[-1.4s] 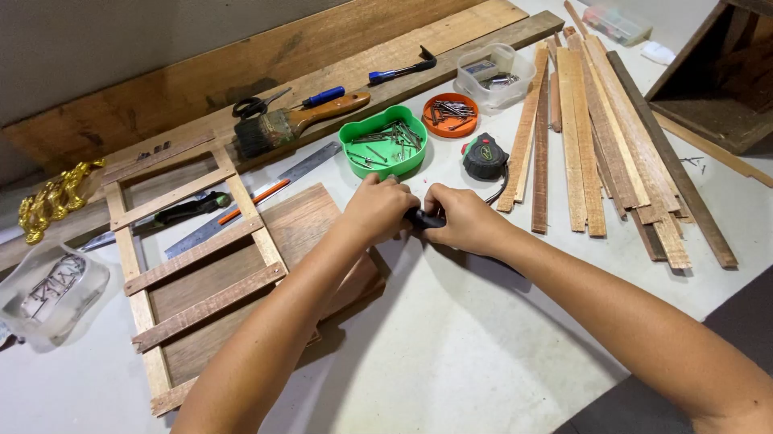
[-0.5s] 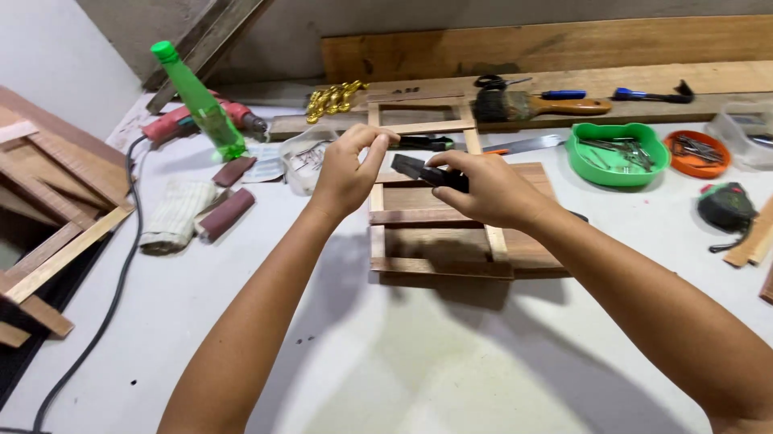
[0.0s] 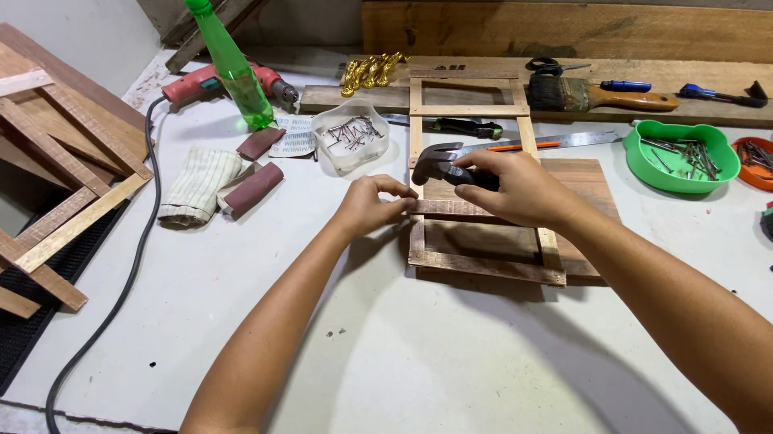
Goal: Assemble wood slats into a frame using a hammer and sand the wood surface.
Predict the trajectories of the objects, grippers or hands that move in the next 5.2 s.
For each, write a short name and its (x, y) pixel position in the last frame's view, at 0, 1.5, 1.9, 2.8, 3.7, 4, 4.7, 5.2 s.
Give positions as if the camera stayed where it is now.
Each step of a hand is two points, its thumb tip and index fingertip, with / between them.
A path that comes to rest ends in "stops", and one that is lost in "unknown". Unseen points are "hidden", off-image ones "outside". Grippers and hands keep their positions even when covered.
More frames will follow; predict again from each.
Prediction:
claw hammer with black handle: (513, 187) (507, 203) (509, 205) (506, 196) (505, 211) (510, 202) (503, 201) (510, 210)
right hand: (459, 193)/(458, 169) (448, 209)/(440, 182) (452, 207)/(447, 181) (456, 195)/(456, 171) (448, 211)/(445, 178) (452, 196)/(454, 172) (457, 202)/(467, 184) (457, 217)/(458, 186)

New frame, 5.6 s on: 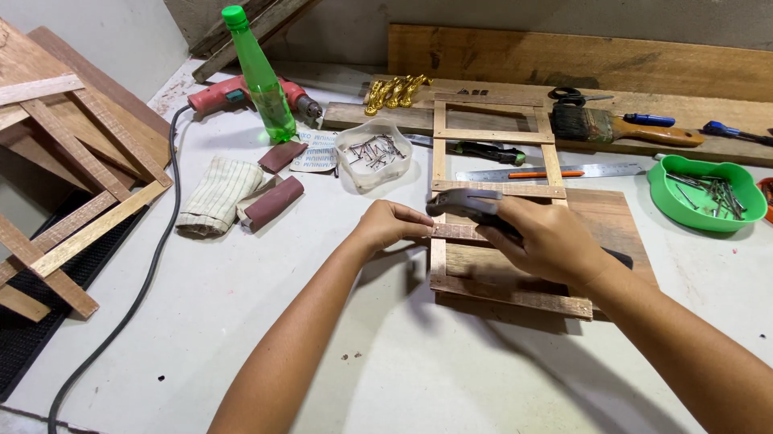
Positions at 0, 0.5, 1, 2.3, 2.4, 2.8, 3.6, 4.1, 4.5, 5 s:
claw hammer with black handle: (525, 230) (526, 226) (533, 242) (530, 238) (528, 228) (534, 244) (535, 237) (531, 246) (528, 247) (528, 233)
right hand: (482, 234)/(497, 221) (488, 232)/(496, 207) (483, 244)/(490, 225) (478, 234)/(481, 208) (480, 223)/(487, 204) (479, 240)/(481, 210) (480, 229)/(482, 202) (475, 240)/(477, 210) (473, 243)/(474, 213) (480, 222)/(486, 200)

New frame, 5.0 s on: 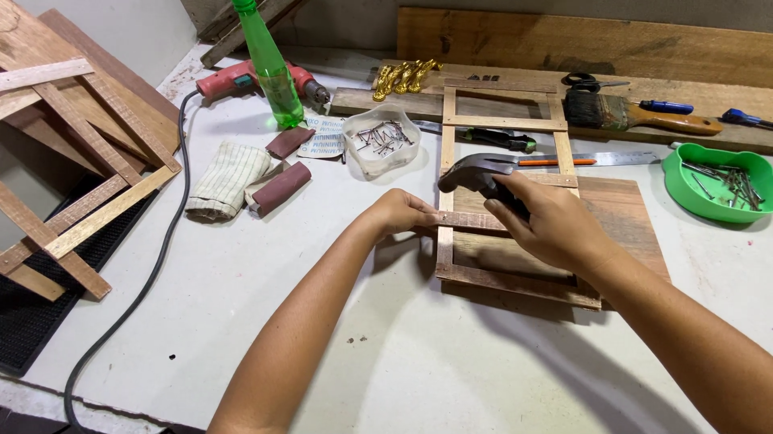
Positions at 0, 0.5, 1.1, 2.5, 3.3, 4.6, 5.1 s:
claw hammer with black handle: (536, 219) (537, 226) (544, 234) (539, 223) (578, 229) (763, 308) (754, 291)
left hand: (435, 221)/(437, 219) (437, 224)/(436, 220) (440, 235)/(440, 220) (439, 234)/(441, 218) (484, 222)/(497, 162) (690, 259)/(708, 251) (504, 194)/(511, 181)
right hand: (488, 208)/(495, 186) (484, 219)/(490, 191) (486, 225)/(486, 195) (486, 210)/(502, 199) (529, 223)/(541, 196) (738, 257)/(752, 226) (550, 204)/(552, 177)

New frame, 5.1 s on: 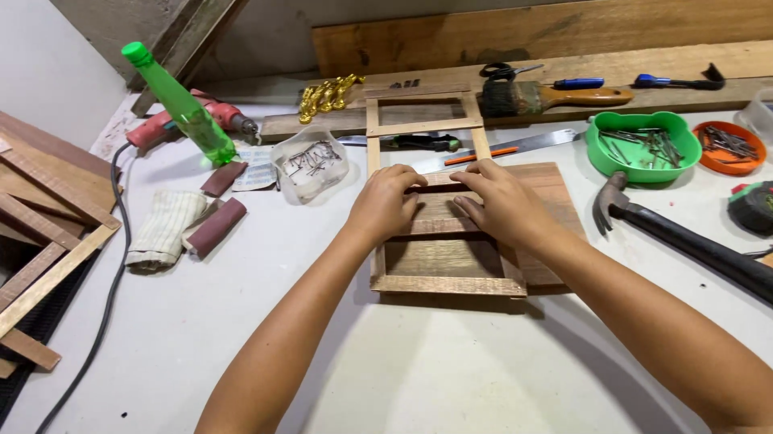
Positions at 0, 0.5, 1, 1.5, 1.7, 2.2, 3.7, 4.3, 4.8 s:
ladder-shaped wooden frame with five crossbars: (437, 178) (428, 186) (434, 173) (467, 180) (461, 180) (462, 180) (464, 178) (464, 181) (370, 178)
left hand: (418, 200)/(423, 186) (397, 194)/(404, 183) (416, 188)/(417, 173) (475, 218)/(464, 203) (470, 215)/(467, 207) (473, 218)/(470, 212) (379, 166)/(390, 181) (398, 181)/(356, 160) (273, 204)/(242, 180)
right hand: (458, 202)/(456, 176) (432, 185)/(431, 173) (459, 171)/(444, 155) (491, 193)/(488, 154) (513, 216)/(554, 159) (516, 238)/(536, 208) (465, 223)/(467, 208) (461, 227)/(464, 218) (357, 224)/(363, 191)

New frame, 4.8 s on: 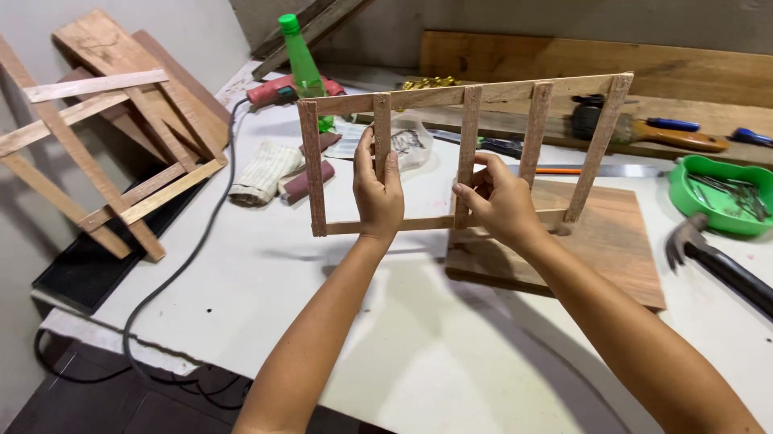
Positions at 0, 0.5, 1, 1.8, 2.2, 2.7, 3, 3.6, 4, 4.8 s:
ladder-shaped wooden frame with five crossbars: (466, 157) (273, 139) (175, 148) (176, 163) (158, 169) (173, 155) (173, 155) (173, 155) (173, 155) hidden
left hand: (392, 152)/(373, 126) (164, 162)/(127, 139) (60, 182)/(16, 162) (92, 198)/(42, 179) (150, 173)/(119, 144) (347, 168)/(348, 155) (477, 192)/(483, 180) (692, 280)/(700, 269) (707, 333)/(712, 297) outside
right hand: (455, 188)/(467, 161) (254, 171)/(257, 143) (152, 172)/(153, 147) (159, 183)/(153, 157) (182, 179)/(165, 145) (348, 173)/(358, 150) (484, 196)/(498, 181) (711, 278)/(720, 266) (725, 303)/(718, 282) outside

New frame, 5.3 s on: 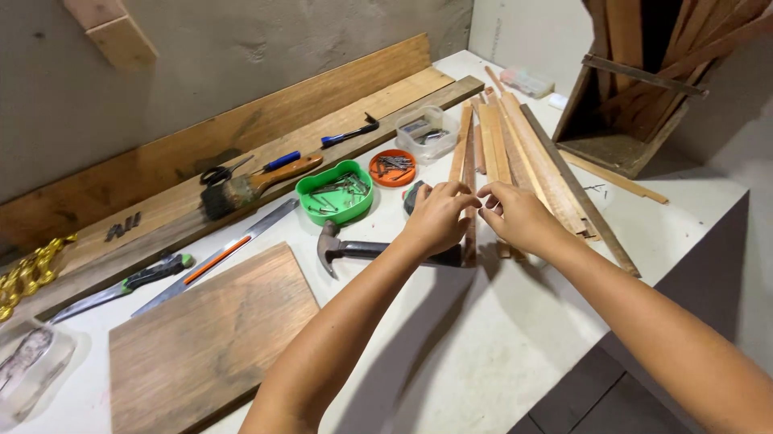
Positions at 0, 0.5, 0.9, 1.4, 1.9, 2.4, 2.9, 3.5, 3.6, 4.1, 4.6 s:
tan wooden slat: (493, 175) (493, 175) (493, 175) (490, 179) (482, 172) (469, 164) (468, 171) (477, 159) (477, 159) (477, 159) hidden
pale wooden slat: (505, 176) (505, 176) (505, 176) (502, 180) (502, 188) (506, 177) (500, 171) (423, 176) (395, 202) (245, 291) (200, 317)
left hand: (468, 223)/(479, 206) (492, 184)/(483, 174) (492, 196)/(473, 175) (495, 197)/(480, 192) (479, 178)/(472, 185) (472, 168)/(477, 167) (487, 170)/(481, 158) (415, 182)/(421, 189) (392, 200)/(395, 199) (232, 307)/(233, 290) (188, 333)/(188, 314)
right hand: (484, 212)/(483, 194) (497, 181)/(500, 166) (490, 185)/(503, 165) (501, 182)/(504, 166) (493, 192)/(506, 170) (510, 178)/(511, 162) (504, 175)/(507, 159) (422, 189)/(423, 176) (400, 204)/(396, 177) (264, 293)/(257, 276) (216, 319)/(208, 301)

